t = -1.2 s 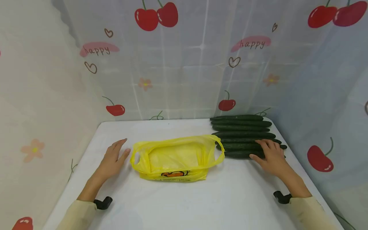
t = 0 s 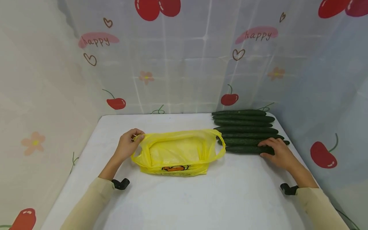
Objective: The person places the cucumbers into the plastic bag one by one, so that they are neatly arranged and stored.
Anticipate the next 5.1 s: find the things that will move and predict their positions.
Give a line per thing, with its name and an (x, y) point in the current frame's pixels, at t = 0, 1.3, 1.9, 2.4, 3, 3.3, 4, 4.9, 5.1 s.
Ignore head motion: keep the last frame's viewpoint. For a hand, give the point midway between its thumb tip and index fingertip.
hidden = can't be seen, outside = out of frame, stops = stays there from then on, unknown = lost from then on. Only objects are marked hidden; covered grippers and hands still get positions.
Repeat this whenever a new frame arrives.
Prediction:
dark green cucumber: (250, 149) (253, 141) (243, 134) (223, 134) (200, 137) (190, 138) (180, 143) stops
right hand: (262, 151) (268, 142) (253, 134) (233, 134) (207, 136) (194, 138) (183, 142) stops

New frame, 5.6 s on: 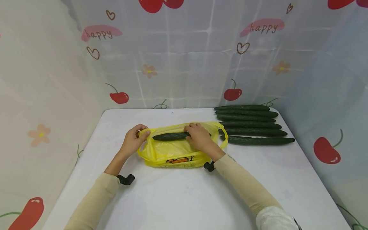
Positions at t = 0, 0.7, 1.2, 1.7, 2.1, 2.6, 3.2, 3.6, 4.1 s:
dark green cucumber: (258, 141) (258, 141) (258, 141) (257, 141) (256, 141) (256, 140) (256, 138) (258, 134) (263, 127)
right hand: (187, 135) (205, 137) (250, 132) (262, 140) (260, 142) (260, 141) (261, 138) (263, 134) (267, 126)

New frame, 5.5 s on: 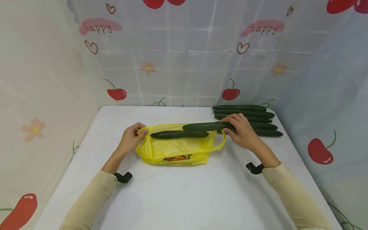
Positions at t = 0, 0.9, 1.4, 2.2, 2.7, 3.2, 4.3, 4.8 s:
dark green cucumber: (219, 127) (189, 133) (184, 135) (181, 137) (180, 136) (179, 142) (182, 140) (183, 139)
right hand: (224, 127) (193, 132) (182, 136) (177, 138) (176, 137) (176, 143) (188, 139) (225, 128)

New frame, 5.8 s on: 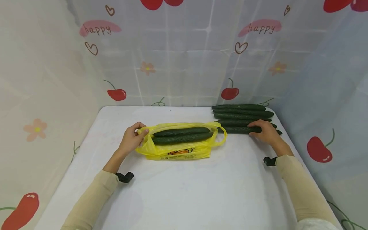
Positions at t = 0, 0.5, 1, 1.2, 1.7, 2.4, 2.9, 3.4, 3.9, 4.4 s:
dark green cucumber: (250, 130) (250, 131) (256, 129) (256, 127) (254, 124) (225, 127) (211, 131) (194, 136) (188, 139) (184, 142)
right hand: (251, 131) (251, 131) (261, 130) (264, 129) (258, 125) (233, 128) (216, 130) (200, 135) (191, 139) (186, 142)

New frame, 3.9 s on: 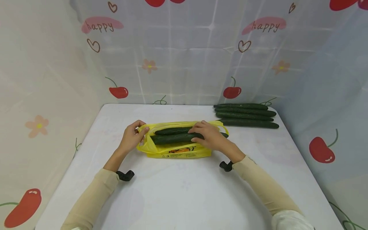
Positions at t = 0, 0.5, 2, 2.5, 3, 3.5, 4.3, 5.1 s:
dark green cucumber: (190, 137) (186, 141) (183, 145) (182, 142) (188, 145) stops
left hand: (149, 128) (148, 128) (147, 124) (147, 125) (149, 124) (149, 121) (153, 122) (157, 128)
right hand: (192, 137) (187, 141) (185, 144) (201, 140) (210, 142) (212, 140) (214, 140) (204, 134)

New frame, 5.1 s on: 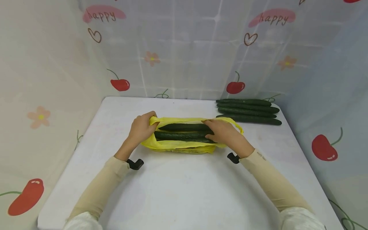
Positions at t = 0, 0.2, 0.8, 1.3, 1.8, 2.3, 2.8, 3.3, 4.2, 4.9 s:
dark green cucumber: (249, 119) (249, 119) (249, 119) (249, 119) (249, 119) (249, 123) (249, 124) (254, 122) (252, 118) (233, 121)
right hand: (206, 130) (208, 130) (208, 131) (244, 109) (258, 119) (257, 124) (257, 125) (262, 124) (264, 123) (248, 124)

